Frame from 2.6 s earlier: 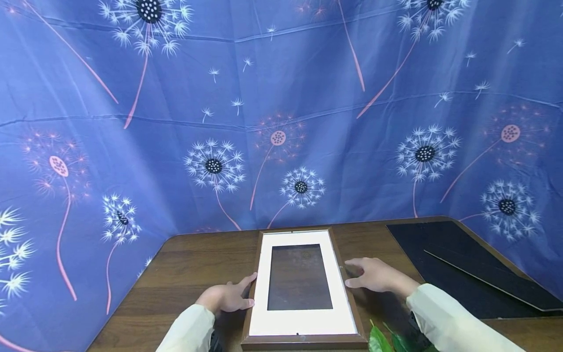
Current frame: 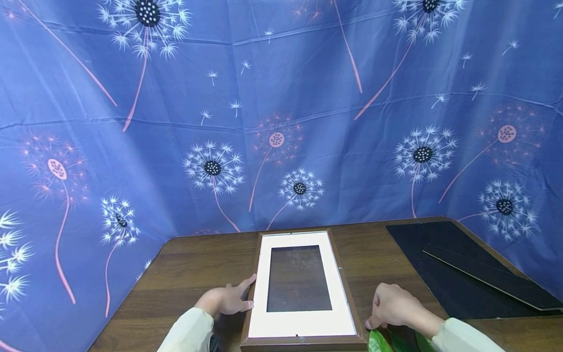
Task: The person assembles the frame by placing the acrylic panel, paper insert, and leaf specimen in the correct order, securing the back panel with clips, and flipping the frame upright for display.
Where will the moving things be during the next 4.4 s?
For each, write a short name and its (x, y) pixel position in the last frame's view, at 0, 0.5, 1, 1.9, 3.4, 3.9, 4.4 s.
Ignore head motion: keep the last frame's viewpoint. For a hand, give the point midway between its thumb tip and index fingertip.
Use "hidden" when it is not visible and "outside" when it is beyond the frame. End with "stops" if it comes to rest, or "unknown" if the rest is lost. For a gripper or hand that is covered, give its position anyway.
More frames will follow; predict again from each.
light green leaf: (379, 343) (381, 340) (377, 334) (354, 277) (342, 270) (331, 252) (318, 255)
right hand: (381, 330) (382, 324) (378, 309) (376, 268) (369, 282) (358, 267) (345, 269)

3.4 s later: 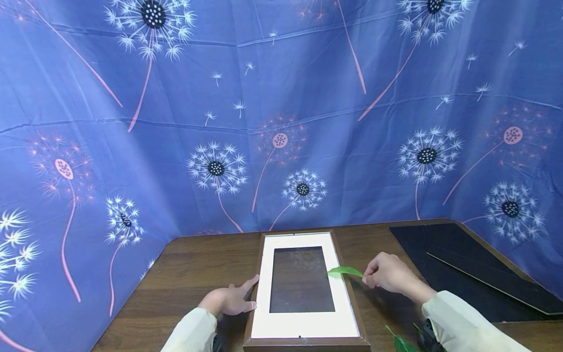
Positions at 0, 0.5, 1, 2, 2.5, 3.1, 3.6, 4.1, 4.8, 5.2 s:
light green leaf: (345, 271) (334, 254) (321, 256) (292, 270) (287, 272) stops
right hand: (373, 284) (362, 268) (348, 270) (321, 279) (312, 284) (310, 285) (310, 278) (324, 263) (357, 277) (375, 295)

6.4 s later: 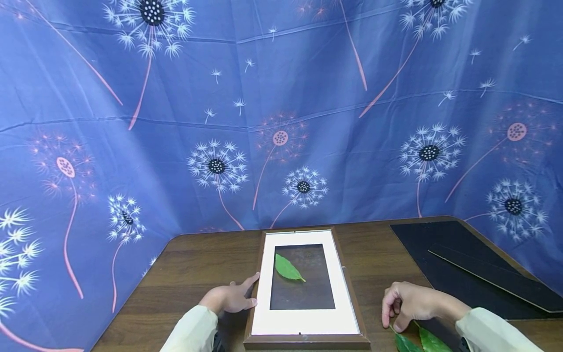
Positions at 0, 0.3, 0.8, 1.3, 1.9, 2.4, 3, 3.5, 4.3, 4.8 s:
small dark green leaf: (406, 345) (383, 338) (382, 337) (380, 307) (364, 279) (349, 256) (327, 250) (313, 253) (303, 257) (300, 257)
right hand: (400, 333) (404, 330) (405, 328) (412, 312) (392, 284) (373, 266) (350, 260) (337, 262) (328, 263) (321, 268)

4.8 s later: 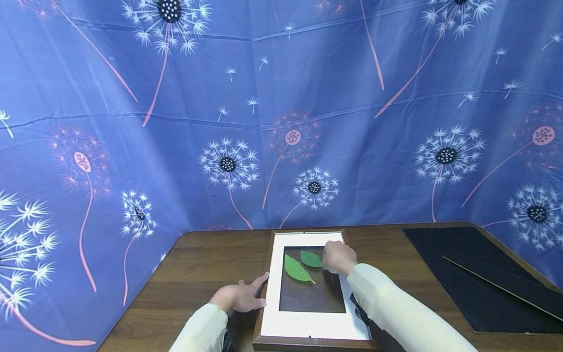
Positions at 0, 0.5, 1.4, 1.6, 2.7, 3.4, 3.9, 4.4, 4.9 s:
large bright green leaf: (448, 351) (448, 351) (448, 351) (448, 351) (448, 351) (448, 351) (448, 351) (449, 351) (429, 349)
right hand: (331, 270) (333, 269) (349, 262) (358, 262) (402, 292) (431, 313) (442, 331) (446, 340) (446, 340)

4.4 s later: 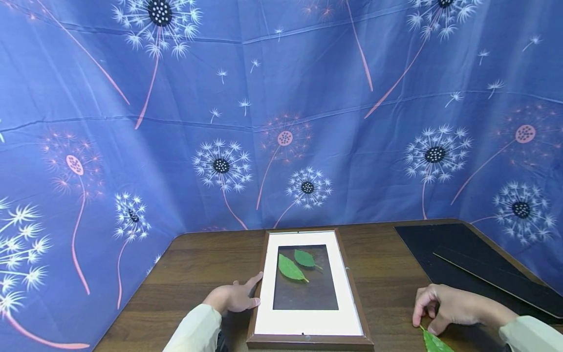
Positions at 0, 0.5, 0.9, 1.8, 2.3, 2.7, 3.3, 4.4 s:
large bright green leaf: (435, 343) (416, 342) (401, 336) (387, 300) (379, 280) (365, 273) (343, 273) (318, 283)
right hand: (434, 334) (434, 333) (432, 329) (426, 313) (413, 294) (397, 289) (373, 288) (346, 295)

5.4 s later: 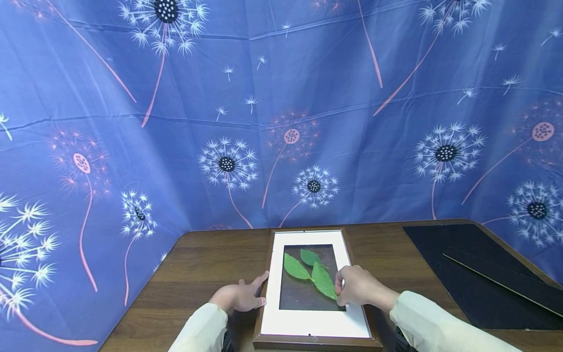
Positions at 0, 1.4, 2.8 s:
right hand: (349, 303) (370, 282) (459, 258)

